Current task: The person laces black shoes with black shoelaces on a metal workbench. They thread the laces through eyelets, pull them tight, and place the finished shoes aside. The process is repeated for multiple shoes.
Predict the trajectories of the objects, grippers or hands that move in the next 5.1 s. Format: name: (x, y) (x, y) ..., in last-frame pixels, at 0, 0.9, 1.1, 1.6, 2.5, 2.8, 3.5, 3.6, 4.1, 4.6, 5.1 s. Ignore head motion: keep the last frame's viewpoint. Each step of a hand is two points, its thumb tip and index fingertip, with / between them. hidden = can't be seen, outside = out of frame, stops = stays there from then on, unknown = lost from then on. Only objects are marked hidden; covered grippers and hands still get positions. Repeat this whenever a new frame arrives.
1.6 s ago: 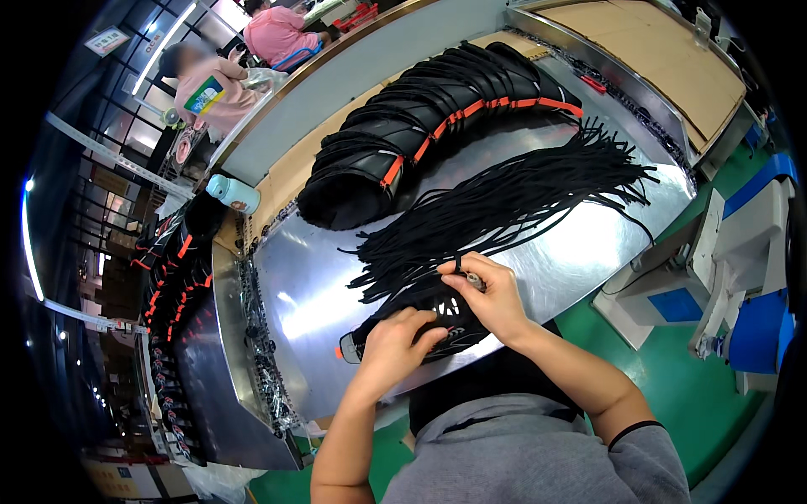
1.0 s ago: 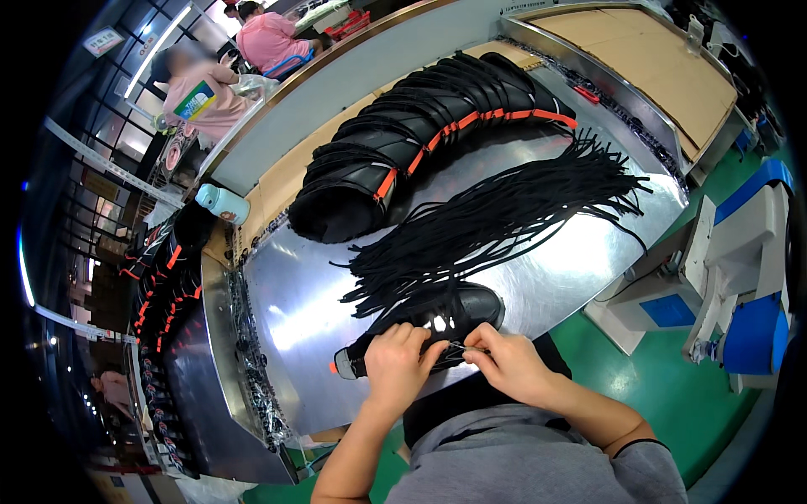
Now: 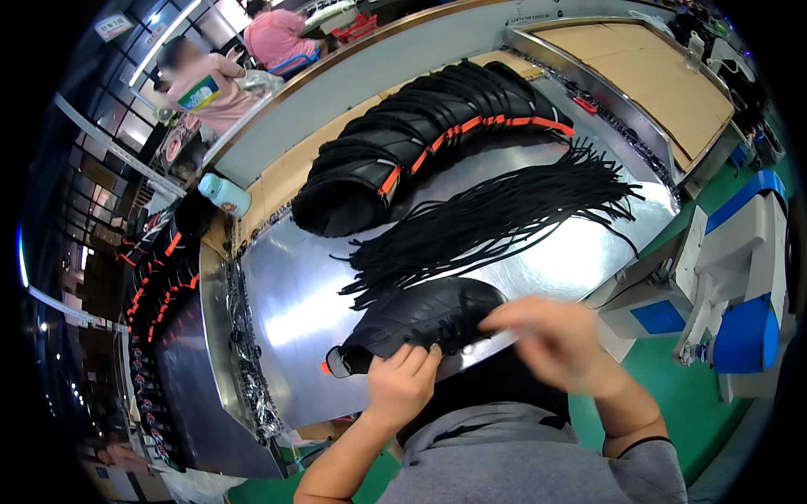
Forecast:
black shoe upper with orange trim: (416, 321) (424, 328) (424, 328) (415, 336) (417, 320) (415, 330) (419, 319) (424, 320) (430, 316) (428, 305) (427, 308)
black shoelace: (456, 338) (459, 277) (520, 221) (436, 324) (430, 323) (435, 326) (424, 322) (418, 321) (438, 377) (441, 349) (444, 326)
small metal lacing hook tool: hidden (496, 181) (622, 99) (450, 303) (453, 297) (454, 295) (453, 332) (434, 330) (468, 428) (469, 376) (465, 328)
left hand: (433, 357)/(434, 352) (432, 359)/(431, 352) (435, 358)/(432, 350) (418, 331)/(406, 318) (429, 339)/(421, 329) (410, 321)/(397, 308) (413, 333)/(403, 300) (418, 335)/(411, 304) (406, 294)/(410, 289) (404, 300)/(400, 282) (418, 334)/(415, 320)
right hand: (512, 331)/(499, 312) (465, 180)/(456, 170) (571, 96)/(558, 79) (430, 317)/(434, 312) (439, 340)/(436, 322) (459, 307)/(463, 297) (445, 332)/(445, 323) (437, 328)/(431, 321) (454, 413)/(441, 410) (452, 379)/(443, 369) (441, 335)/(450, 333)

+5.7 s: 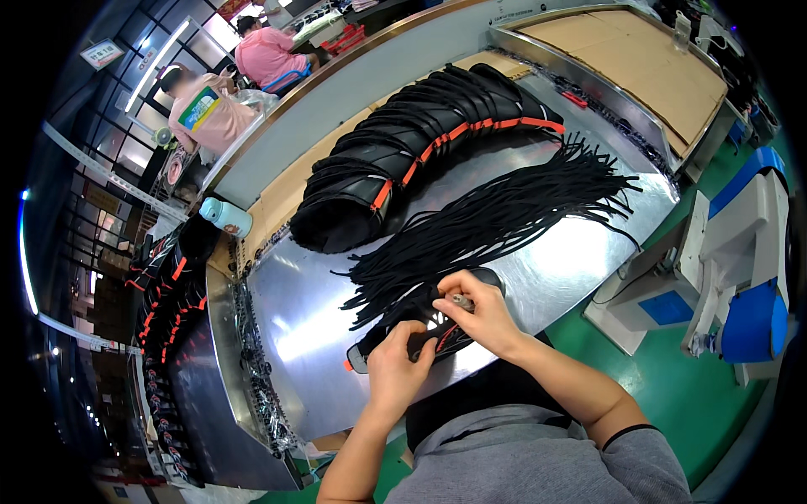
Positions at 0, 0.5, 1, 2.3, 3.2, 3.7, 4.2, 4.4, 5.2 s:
black shoe upper with orange trim: (426, 320) (422, 320) (423, 321) (449, 338) (453, 338) (444, 338) (420, 345) (408, 337) (244, 315)
black shoelace: (435, 310) (437, 308) (434, 311) (445, 330) (410, 345) (394, 347) (431, 336) (424, 321) (249, 310)
small metal lacing hook tool: (459, 301) (455, 306) (446, 289) (459, 268) (447, 275) (451, 277) (463, 278) (473, 284) (377, 315)
left hand: (433, 341)/(420, 330) (428, 338)/(421, 330) (435, 340)/(420, 331) (429, 344)/(442, 351) (356, 388)/(363, 379) (330, 371)/(331, 368) (413, 413)/(415, 397) (396, 381)/(414, 364) (284, 310)/(278, 304)
right hand: (437, 300)/(444, 295) (433, 314)/(437, 317) (429, 298)/(433, 289) (462, 275)/(458, 264) (452, 286)/(454, 273) (453, 288)/(453, 275) (458, 284)/(457, 270) (458, 292)/(459, 275) (378, 330)/(379, 321)

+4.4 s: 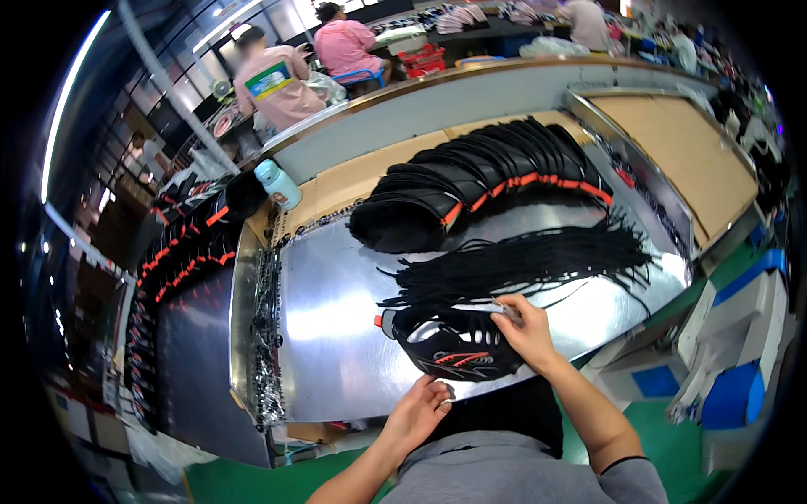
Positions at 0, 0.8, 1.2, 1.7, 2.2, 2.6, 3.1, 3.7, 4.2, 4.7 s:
black shoe upper with orange trim: (454, 341) (275, 283) stops
black shoe upper with orange trim: hidden (400, 224) (402, 223) (406, 337) (437, 337) (424, 356) (428, 330) (421, 345) (418, 347) (420, 366)
black shoe upper with orange trim: hidden hidden (432, 217) (370, 249) (350, 260) stops
black shoelace: (460, 334) (279, 280) (282, 275) (282, 275) hidden hidden hidden hidden hidden hidden
black shoelace: hidden (511, 331) (479, 311) (488, 342) (502, 344) (494, 329) (479, 360) (479, 364) (475, 368) (457, 372)
small metal lacing hook tool: (509, 312) (408, 321) (427, 298) (511, 334) (470, 353) (479, 347) (479, 349) (474, 354) (465, 356) (476, 361)
left hand: (418, 383)/(436, 373) (312, 291)/(308, 284) (370, 228)/(344, 214) (417, 348)/(410, 336) (416, 330)/(414, 316) (445, 328)/(438, 361) (426, 329)/(447, 322) (443, 351)/(442, 340) (443, 354)/(441, 339) (444, 370)/(441, 347)
right hand: (495, 316)/(500, 302) (405, 335)/(408, 327) (408, 307)/(405, 296) (499, 336)/(492, 334) (459, 351)/(458, 354) (466, 348)/(466, 345) (462, 347)/(460, 354) (468, 360)/(473, 347) (466, 360)/(469, 342) (464, 374)/(459, 329)

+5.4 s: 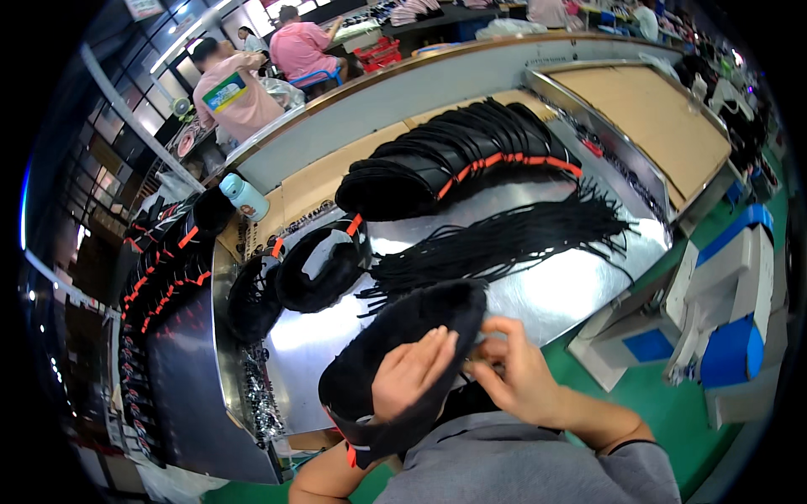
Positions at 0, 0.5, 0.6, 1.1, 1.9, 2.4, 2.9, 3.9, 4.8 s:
black shoe upper with orange trim: (401, 368) (429, 410) (433, 409) (414, 378) (524, 270) (684, 139) (673, 150) stops
black shoe upper with orange trim: (322, 266) (322, 266) (322, 266) (322, 266) (322, 266) (322, 266) (322, 266) (366, 371) (392, 352)
black shoelace: hidden hidden hidden hidden hidden hidden (406, 323) (464, 338) (426, 357)
small metal lacing hook tool: (479, 355) hidden hidden hidden hidden hidden hidden (475, 363) (435, 361)
left hand: (443, 369)/(455, 339) (486, 399)/(509, 368) (493, 397)/(518, 366) (466, 377)/(477, 343) (536, 292)/(539, 288) (524, 279)/(531, 256) (361, 295)/(350, 279) (441, 379)/(441, 361) (393, 348)/(415, 350)
right hand: (471, 363)/(483, 326) (498, 397)/(528, 359) (502, 394)/(534, 356) (482, 376)/(488, 353) (581, 291)/(571, 293) (697, 166)/(697, 183) (691, 186)/(687, 191) (467, 345)/(459, 344) (434, 351)/(431, 355)

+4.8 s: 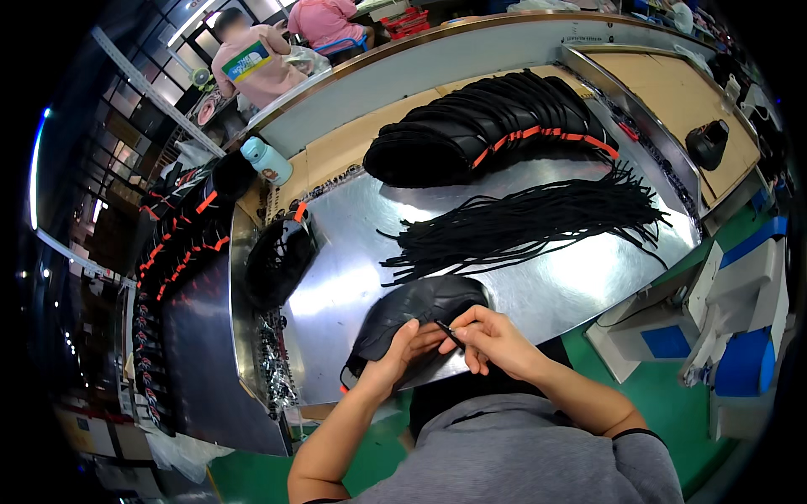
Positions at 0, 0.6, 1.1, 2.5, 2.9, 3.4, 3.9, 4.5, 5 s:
black shoe upper with orange trim: (414, 325) (409, 330) (409, 359) (432, 284) (425, 260) (374, 262) (442, 344) (447, 339) (439, 334)
black shoelace: (448, 331) (453, 332) (449, 334) (470, 323) (465, 313) (437, 304) (494, 351) (452, 309) (444, 302)
small metal lacing hook tool: (459, 338) (463, 341) hidden (498, 327) (501, 335) (494, 350) (540, 351) (492, 305) (480, 302)
left hand: (416, 321)/(438, 324) (424, 340)/(433, 321) (451, 357)/(453, 325) (430, 333)/(425, 320) (417, 328)/(415, 318) (390, 324)/(382, 312) (445, 360)/(442, 347) (452, 334)/(451, 329) (465, 339)/(451, 339)
right hand: (459, 327)/(455, 330) (463, 329)/(457, 332) (457, 339)/(464, 331) (480, 339)/(480, 333) (479, 354)/(460, 338) (477, 363)/(480, 361) (514, 361)/(515, 359) (466, 317)/(465, 319) (465, 308)/(468, 295)

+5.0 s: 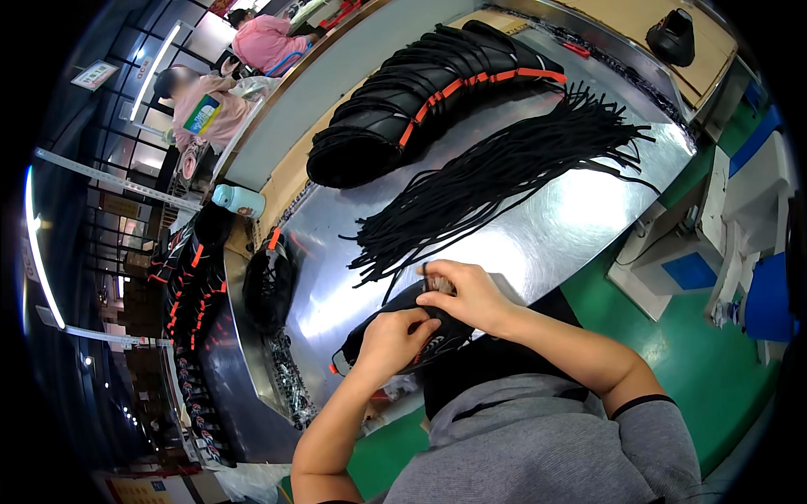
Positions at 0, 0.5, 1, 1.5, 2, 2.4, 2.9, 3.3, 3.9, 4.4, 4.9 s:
black shoe upper with orange trim: (407, 325) (414, 323) (414, 322) (406, 321) (384, 321) (393, 319) (400, 321) (437, 303) (413, 292) (430, 302) (427, 302)
black shoelace: (422, 287) (441, 325) (442, 325) (437, 334) (435, 343) (425, 325) (379, 318) (333, 324) (443, 296) (445, 293) (452, 316)
small metal lacing hook tool: (439, 285) (452, 328) (455, 314) (458, 299) (461, 283) (471, 279) (478, 284) (522, 259) (484, 292) (471, 277) (471, 318)
left hand: (436, 324)/(425, 327) (433, 320)/(425, 323) (433, 323)/(425, 325) (426, 346)/(432, 328) (429, 340)/(424, 332) (408, 317)/(409, 312) (326, 311)/(321, 309) (233, 340)/(230, 342) (424, 297)/(421, 291) (422, 268)/(444, 300) (444, 311)/(447, 315)
right hand: (422, 296)/(427, 280) (457, 332)/(460, 324) (456, 333)/(459, 323) (458, 339)/(458, 321) (440, 320)/(455, 280) (447, 307)/(463, 285) (451, 312)/(469, 285) (498, 283)/(510, 261) (455, 299)/(454, 285) (447, 290)/(451, 268) (461, 322)/(464, 293)

